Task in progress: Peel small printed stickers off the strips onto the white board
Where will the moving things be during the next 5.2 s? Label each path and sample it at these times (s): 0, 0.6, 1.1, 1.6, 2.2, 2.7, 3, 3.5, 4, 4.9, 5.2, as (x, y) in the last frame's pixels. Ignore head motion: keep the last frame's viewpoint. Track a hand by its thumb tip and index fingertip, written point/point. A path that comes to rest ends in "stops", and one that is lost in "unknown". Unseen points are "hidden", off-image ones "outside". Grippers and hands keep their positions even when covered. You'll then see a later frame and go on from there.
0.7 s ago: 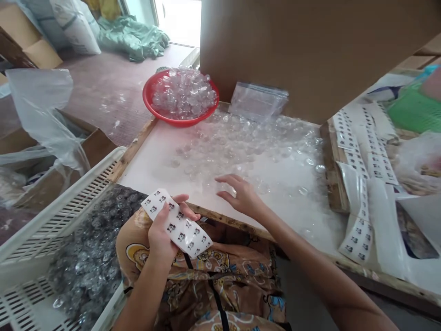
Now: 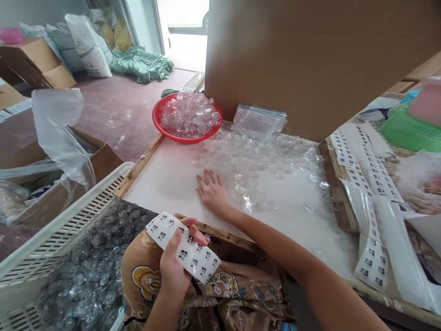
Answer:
white printed sticker strip: (183, 248) (204, 241) (207, 232) (206, 218) (206, 185) (211, 188) (213, 189) (211, 194) (213, 196) (201, 198) (215, 198)
left hand: (181, 229)/(194, 221) (200, 216)/(212, 208) (200, 217)/(209, 204) (228, 224)/(230, 200) (228, 189)/(222, 169) (229, 189)/(225, 171) (231, 189)/(227, 172) (231, 188)/(226, 175) (233, 191)/(234, 182) (225, 171)/(206, 182) (246, 203)/(236, 196)
right hand: (199, 188)/(199, 176) (243, 210)/(233, 208) (228, 253)/(225, 245) unknown

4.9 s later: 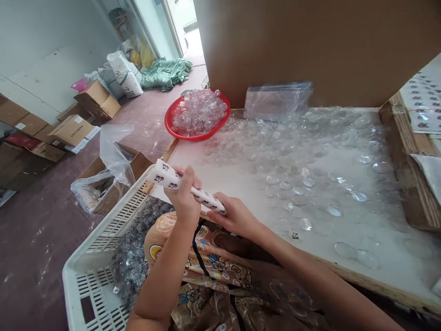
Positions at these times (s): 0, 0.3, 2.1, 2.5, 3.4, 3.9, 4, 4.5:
white printed sticker strip: (189, 189) (200, 190) (204, 216) (207, 217) (210, 219) (198, 219) (199, 217) (184, 224)
left hand: (193, 165)/(185, 176) (220, 192)/(221, 186) (201, 220)/(210, 213) (210, 216)/(219, 212) (214, 222)/(224, 218) (212, 214)/(220, 214) (213, 213)/(220, 212) (200, 217)/(206, 212)
right hand: (207, 213)/(208, 209) (215, 223)/(214, 233) (226, 229)/(231, 222) unknown

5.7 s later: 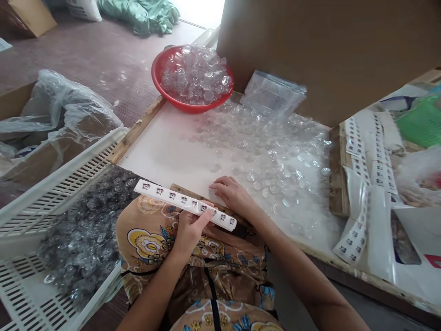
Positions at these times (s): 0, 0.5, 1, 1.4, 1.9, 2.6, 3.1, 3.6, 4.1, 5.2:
left hand: (215, 209)/(215, 207) (207, 202)/(209, 201) stops
right hand: (217, 191)/(209, 189) (217, 173)/(214, 166) (212, 171)/(210, 166) (223, 167)/(219, 164) (221, 172)/(215, 169) (219, 172)/(213, 166) (215, 172)/(207, 171) (204, 185)/(202, 188) (204, 178)/(203, 175) (184, 149)/(176, 150)

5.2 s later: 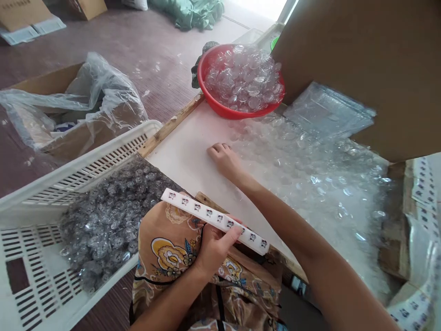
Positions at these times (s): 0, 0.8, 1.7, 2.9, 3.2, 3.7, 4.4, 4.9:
white printed sticker strip: (215, 217) (220, 219) (204, 213) (124, 176) (124, 178) (135, 174) (130, 174) (131, 174)
small printed sticker: hidden hidden hidden (182, 185) (182, 186) (186, 184) (205, 169) (205, 169)
left hand: (243, 227)/(241, 225) (244, 226)/(240, 223) (232, 211)/(229, 207) (167, 179)/(165, 175) (168, 179)/(165, 175) (176, 179)/(173, 175) (178, 181)/(175, 176) (179, 181)/(176, 176)
right hand: (216, 155)/(207, 153) (220, 157)/(213, 155) (249, 189)/(241, 185) (210, 174)/(207, 177) (204, 173)/(201, 176) (192, 179)/(188, 176) (226, 162)/(228, 164) (221, 160)/(220, 154)

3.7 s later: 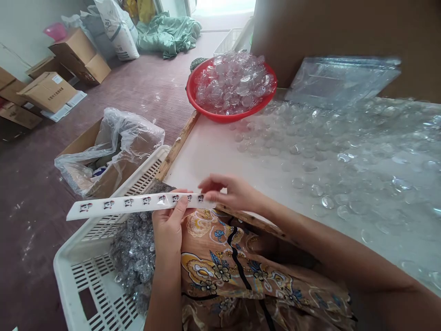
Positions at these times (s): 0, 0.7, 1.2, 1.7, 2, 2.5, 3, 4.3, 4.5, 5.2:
white printed sticker strip: (153, 201) (150, 202) (150, 201) (151, 199) (157, 199) (157, 197) (164, 197) (195, 202) (196, 201) (242, 225)
small printed sticker: (201, 198) (215, 179) stops
small printed sticker: hidden hidden hidden (195, 197) (226, 175) (227, 180) hidden (226, 178) stops
small printed sticker: hidden hidden hidden hidden hidden hidden (193, 198) hidden hidden (235, 186)
left hand: (188, 197)/(186, 193) (190, 198)/(188, 193) (191, 198)/(189, 193) (182, 196)/(186, 187) (181, 196)/(190, 192) (183, 195)/(190, 191) (189, 196)/(187, 182) (204, 207)/(203, 191) (205, 207)/(193, 185) (245, 228)/(248, 226)
right hand: (204, 192)/(201, 191) (236, 166)/(239, 167) (232, 165)/(229, 160) (198, 198)/(197, 202) (227, 177)/(231, 177) (232, 179)/(231, 180) (197, 199)/(197, 195) (237, 184)/(232, 177) (231, 185)/(227, 179) (253, 177)/(257, 180)

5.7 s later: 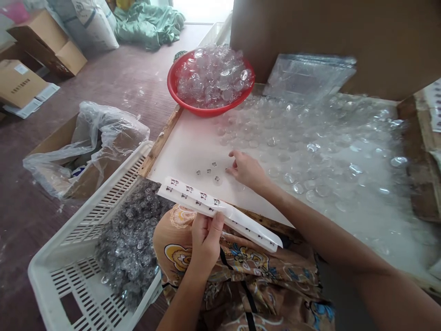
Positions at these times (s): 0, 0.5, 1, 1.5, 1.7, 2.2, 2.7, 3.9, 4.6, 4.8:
white printed sticker strip: (219, 211) (217, 207) (221, 209) (240, 222) (239, 222) (239, 222) (244, 223) (247, 223) (251, 231) (251, 230)
small printed sticker: hidden hidden (222, 209) (241, 185) (238, 188) hidden hidden (242, 191) hidden hidden
left hand: (219, 213)/(223, 208) (223, 210)/(227, 206) (226, 214)/(229, 212) (241, 223)/(245, 217) (240, 223)/(245, 217) (242, 223)/(247, 221) (246, 221)/(248, 214) (246, 224)/(250, 225) (251, 226)/(253, 224) (251, 225)/(254, 223)
right hand: (230, 169)/(228, 162) (221, 202)/(220, 204) (231, 206)/(230, 211) (243, 184)/(247, 187) (240, 185)/(243, 188) (239, 184)/(235, 185) (227, 201)/(225, 197) (252, 185)/(248, 183) (229, 197)/(227, 198) (227, 199)/(227, 194)

